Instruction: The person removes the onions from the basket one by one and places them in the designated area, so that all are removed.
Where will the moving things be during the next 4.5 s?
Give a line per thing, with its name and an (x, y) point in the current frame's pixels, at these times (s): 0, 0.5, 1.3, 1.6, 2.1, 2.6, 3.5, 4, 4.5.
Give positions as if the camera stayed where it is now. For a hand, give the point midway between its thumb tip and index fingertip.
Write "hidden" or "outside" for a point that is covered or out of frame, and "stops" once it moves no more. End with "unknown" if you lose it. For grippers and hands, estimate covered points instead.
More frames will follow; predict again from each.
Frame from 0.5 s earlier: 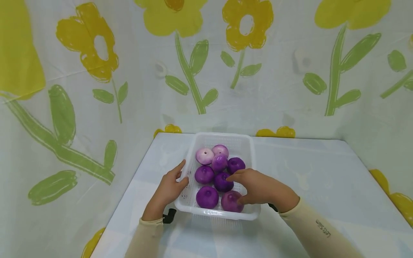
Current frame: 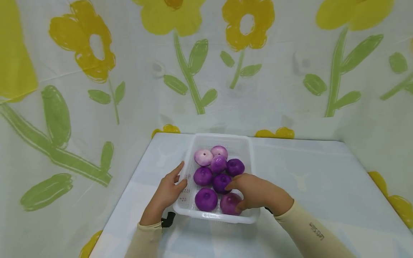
pinkish-purple onion: (230, 204) (230, 204) (232, 203) (232, 202) (234, 199) (233, 193) (238, 181) (247, 171) (265, 156)
right hand: (231, 204) (233, 210) (231, 209) (232, 206) (233, 201) (232, 196) (238, 183) (248, 173) (267, 156)

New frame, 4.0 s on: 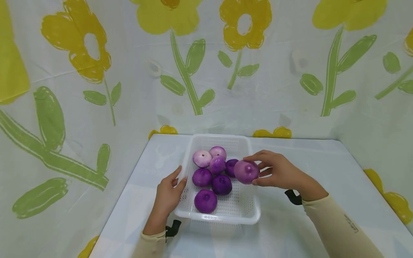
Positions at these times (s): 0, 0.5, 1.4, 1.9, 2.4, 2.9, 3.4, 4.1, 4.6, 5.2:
pinkish-purple onion: (247, 171) (264, 156) (263, 160) (262, 162) stops
right hand: (248, 173) (266, 156) (265, 160) (264, 161) (264, 163) (263, 163) (263, 164) (266, 163) (267, 163) (269, 162)

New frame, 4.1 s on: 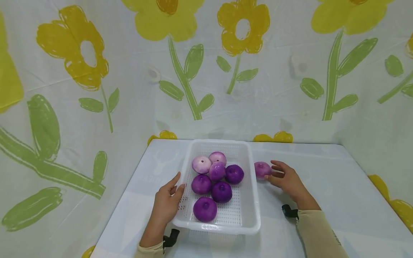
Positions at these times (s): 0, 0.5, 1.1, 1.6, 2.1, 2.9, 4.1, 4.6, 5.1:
right hand: (267, 169) (268, 169) (270, 168) (270, 165) (254, 158) (213, 180) (202, 207) (202, 213) (200, 216)

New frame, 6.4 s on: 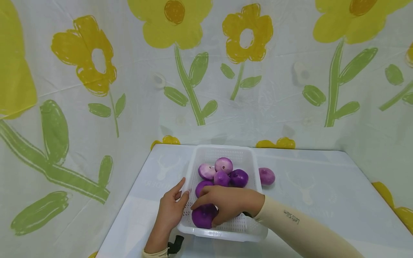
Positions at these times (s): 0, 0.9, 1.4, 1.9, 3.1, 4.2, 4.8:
purple onion: (205, 216) (217, 208) (237, 195) (266, 185) (291, 177) (286, 180) (286, 180)
right hand: (201, 220) (215, 209) (238, 195) (268, 185) (295, 177) (288, 179) (288, 180)

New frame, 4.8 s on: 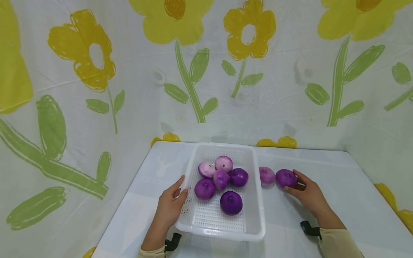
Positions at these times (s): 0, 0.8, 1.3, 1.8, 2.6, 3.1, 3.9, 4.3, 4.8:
right hand: (288, 180) (289, 179) (292, 181) (295, 181) (284, 172) (250, 181) (222, 200) (226, 208) (229, 209)

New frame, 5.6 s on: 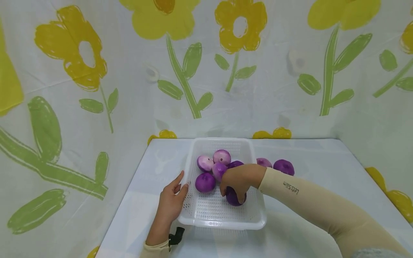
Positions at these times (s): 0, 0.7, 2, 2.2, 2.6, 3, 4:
dark purple onion: (236, 195) (235, 194) (262, 169) (270, 166) (286, 165) (296, 163) (307, 168)
right hand: (231, 202) (230, 198) (260, 170) (269, 167) (286, 164) (298, 162) (310, 167)

